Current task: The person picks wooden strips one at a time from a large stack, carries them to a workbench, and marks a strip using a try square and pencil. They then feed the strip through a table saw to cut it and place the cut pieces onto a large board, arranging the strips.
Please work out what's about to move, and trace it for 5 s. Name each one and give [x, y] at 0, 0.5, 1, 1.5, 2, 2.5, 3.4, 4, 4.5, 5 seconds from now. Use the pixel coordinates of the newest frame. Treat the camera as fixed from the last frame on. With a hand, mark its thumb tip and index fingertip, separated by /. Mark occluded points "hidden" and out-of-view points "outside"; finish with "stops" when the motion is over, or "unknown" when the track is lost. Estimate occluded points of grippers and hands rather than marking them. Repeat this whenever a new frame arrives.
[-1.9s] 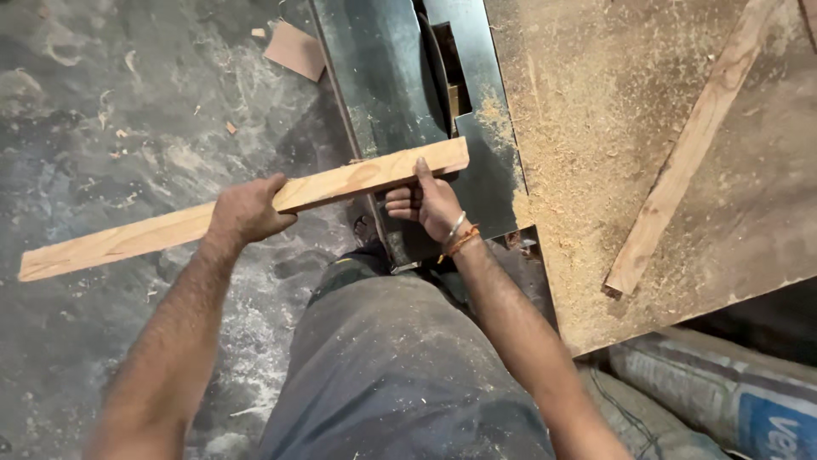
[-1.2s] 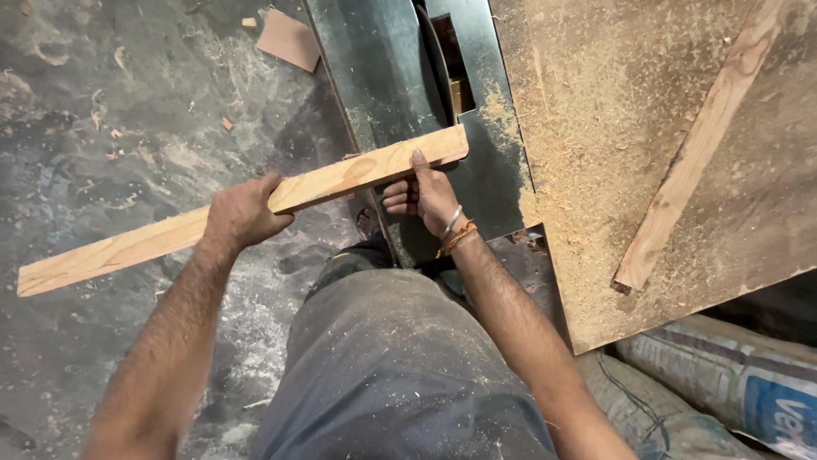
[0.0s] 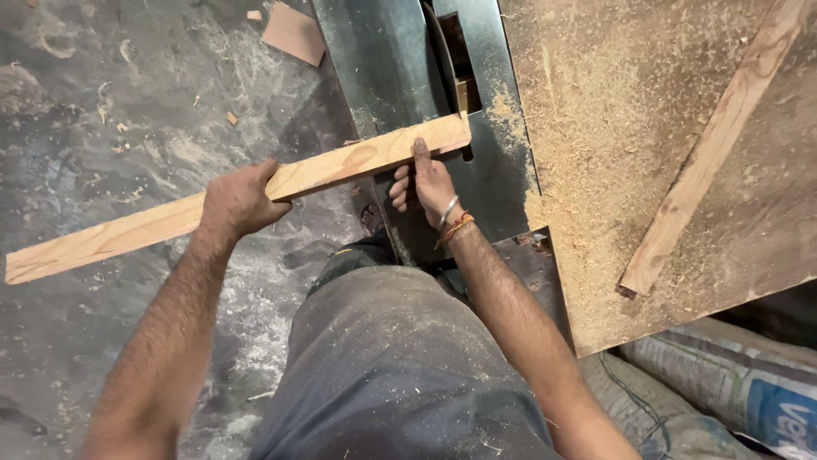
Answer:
pale wooden strip with oval knot: [237, 199] [233, 195] [228, 192] [236, 190] [302, 266] [518, 165] [729, 86] [698, 89] [717, 98] [759, 99]
wooden strip with dark end: [715, 138] [715, 138] [715, 138] [715, 138] [715, 138] [715, 138] [715, 138] [745, 121] [773, 121] outside
left hand: [289, 204]/[273, 180] [283, 199]/[268, 173] [279, 193]/[266, 169] [278, 188]/[263, 160] [343, 254]/[334, 228] [619, 264]/[643, 256] [573, 296]/[570, 277] [617, 255]/[594, 238] [669, 260]/[641, 238] [680, 268]/[665, 246]
right hand: [421, 139]/[401, 177] [418, 132]/[400, 169] [413, 124]/[397, 162] [403, 110]/[388, 148] [412, 259]/[427, 236] [614, 328]/[639, 286] [622, 182]/[690, 167] outside unknown

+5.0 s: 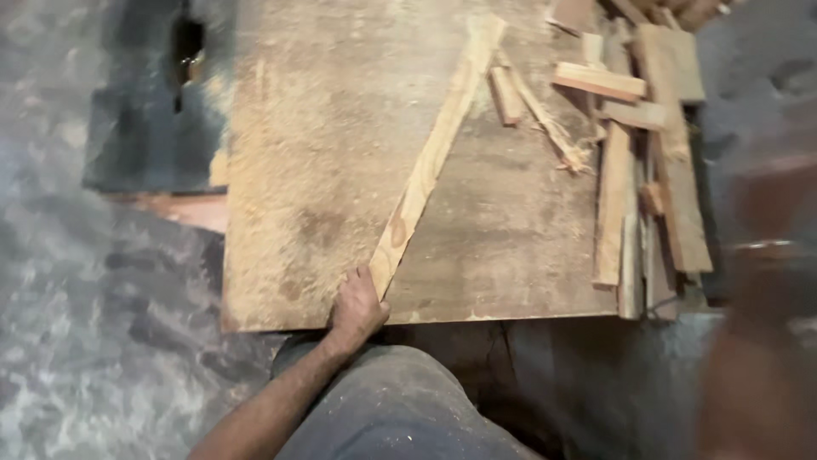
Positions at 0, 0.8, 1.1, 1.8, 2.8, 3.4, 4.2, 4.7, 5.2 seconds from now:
pale wooden strip with oval knot: [431, 156] [235, 332] [93, 395] outside outside outside outside outside outside
wooden strip with dark end: [440, 166] [209, 360] [64, 428] outside outside outside outside outside outside
left hand: [382, 299]/[366, 270] outside/[5, 457] outside outside outside outside outside outside outside
right hand: [703, 148]/[759, 114] [245, 350]/[245, 325] [113, 422]/[144, 383] outside outside outside outside outside outside

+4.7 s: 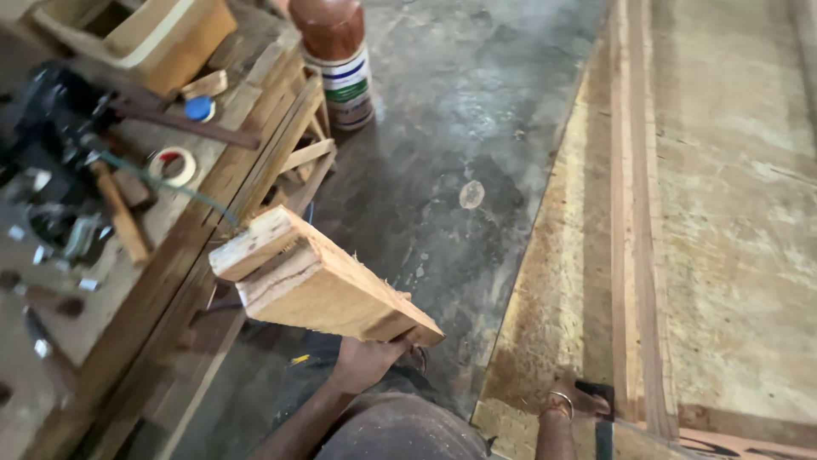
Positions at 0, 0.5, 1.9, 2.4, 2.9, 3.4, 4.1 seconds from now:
pale wooden strip with oval knot: [357, 307] [389, 199] [547, 91] [493, 171] [425, 199] [448, 205] [405, 403]
wooden strip with dark end: [342, 266] [388, 142] [579, 92] [502, 189] [432, 220] [537, 223] [385, 413]
metal try square: [600, 406] [556, 356] [441, 300] [222, 277] [56, 305] hidden hidden
left hand: [416, 336]/[400, 299] [407, 241]/[412, 214] [511, 122]/[536, 123] [442, 184]/[475, 203] [377, 199]/[390, 209] [400, 199]/[421, 208] [623, 297]/[671, 301]
right hand: [584, 352]/[617, 386] [538, 308]/[567, 330] [452, 258]/[443, 276] [263, 256]/[242, 257] [112, 290]/[55, 291] [247, 307]/[239, 321] [426, 293]/[427, 313]

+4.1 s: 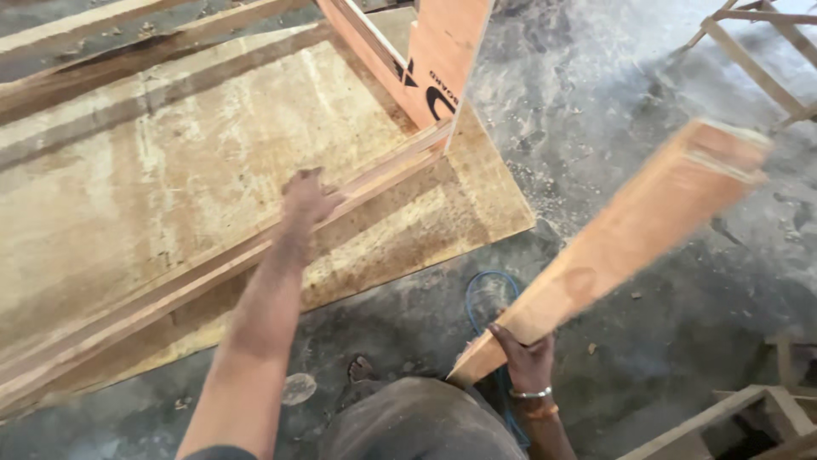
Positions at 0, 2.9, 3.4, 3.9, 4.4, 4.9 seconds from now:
pale wooden strip with oval knot: [590, 266] [627, 38] [525, 152] [356, 166] [451, 145] [539, 125]
wooden strip with dark end: [613, 271] [607, 28] [525, 140] [368, 183] [382, 159] [382, 159]
right hand: [496, 328]/[508, 313] outside [508, 141]/[491, 135] [407, 186]/[400, 204] [580, 128]/[566, 128] [665, 160]/[706, 106]

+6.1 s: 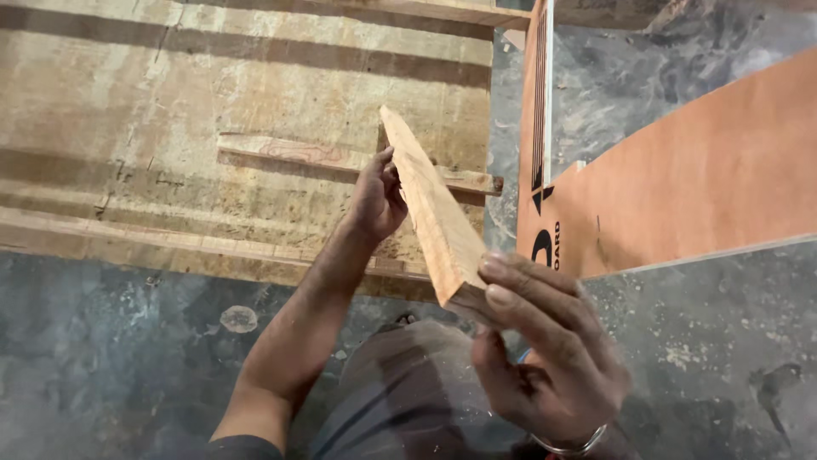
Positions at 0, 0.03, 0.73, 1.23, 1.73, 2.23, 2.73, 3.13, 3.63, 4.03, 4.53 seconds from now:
pale wooden strip with oval knot: [425, 194] [426, 195] [515, 206] [697, 313] [681, 157] [782, 164] [780, 163] [769, 165] [687, 175] [665, 152] [641, 174]
left hand: [389, 151]/[423, 155] [390, 152]/[426, 156] [429, 160]/[429, 139] [594, 328]/[613, 239] [616, 239]/[607, 167] [668, 254]/[656, 167] [666, 243]/[659, 160] [662, 239]/[655, 161] [650, 234]/[641, 160] [654, 208]/[621, 154] [653, 219]/[618, 164]
right hand: [486, 317]/[499, 285] [493, 314]/[504, 286] [614, 324]/[749, 313] outside outside [810, 223]/outside [812, 195]/outside [794, 204]/outside outside outside [785, 32]/[726, 22]

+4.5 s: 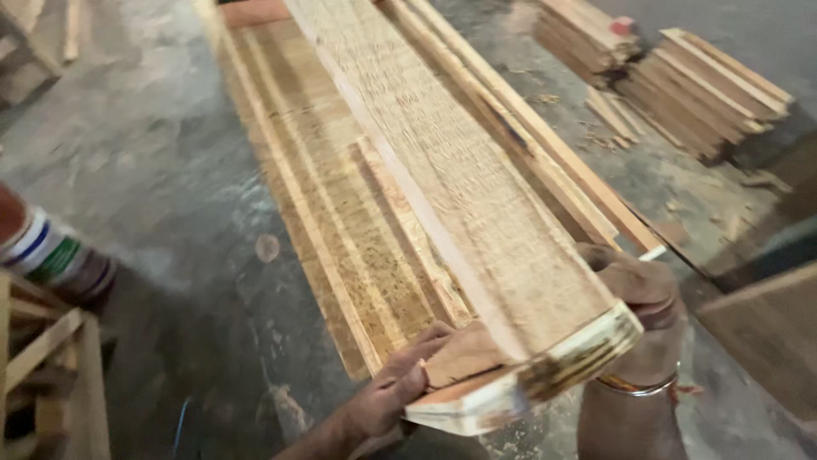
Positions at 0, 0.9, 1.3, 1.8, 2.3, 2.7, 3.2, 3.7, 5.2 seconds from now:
pale wooden strip with oval knot: [462, 355] [426, 295] [488, 312] [499, 330] [518, 353] [548, 322] [553, 351] [550, 417] [504, 454]
left hand: [417, 374]/[472, 345] [407, 344]/[430, 326] [429, 344]/[460, 320] [436, 360]/[481, 322] [443, 375]/[484, 334] [453, 360]/[470, 321] [463, 385]/[499, 344] [457, 410]/[496, 368] [386, 417]/[412, 405]
right hand: [593, 334]/[572, 294] [546, 308]/[523, 251] [580, 328]/[546, 265] [598, 354]/[557, 273] [536, 382]/[502, 295] [561, 315]/[523, 262] [507, 438]/[528, 430] [417, 395]/[453, 416] [227, 457]/outside

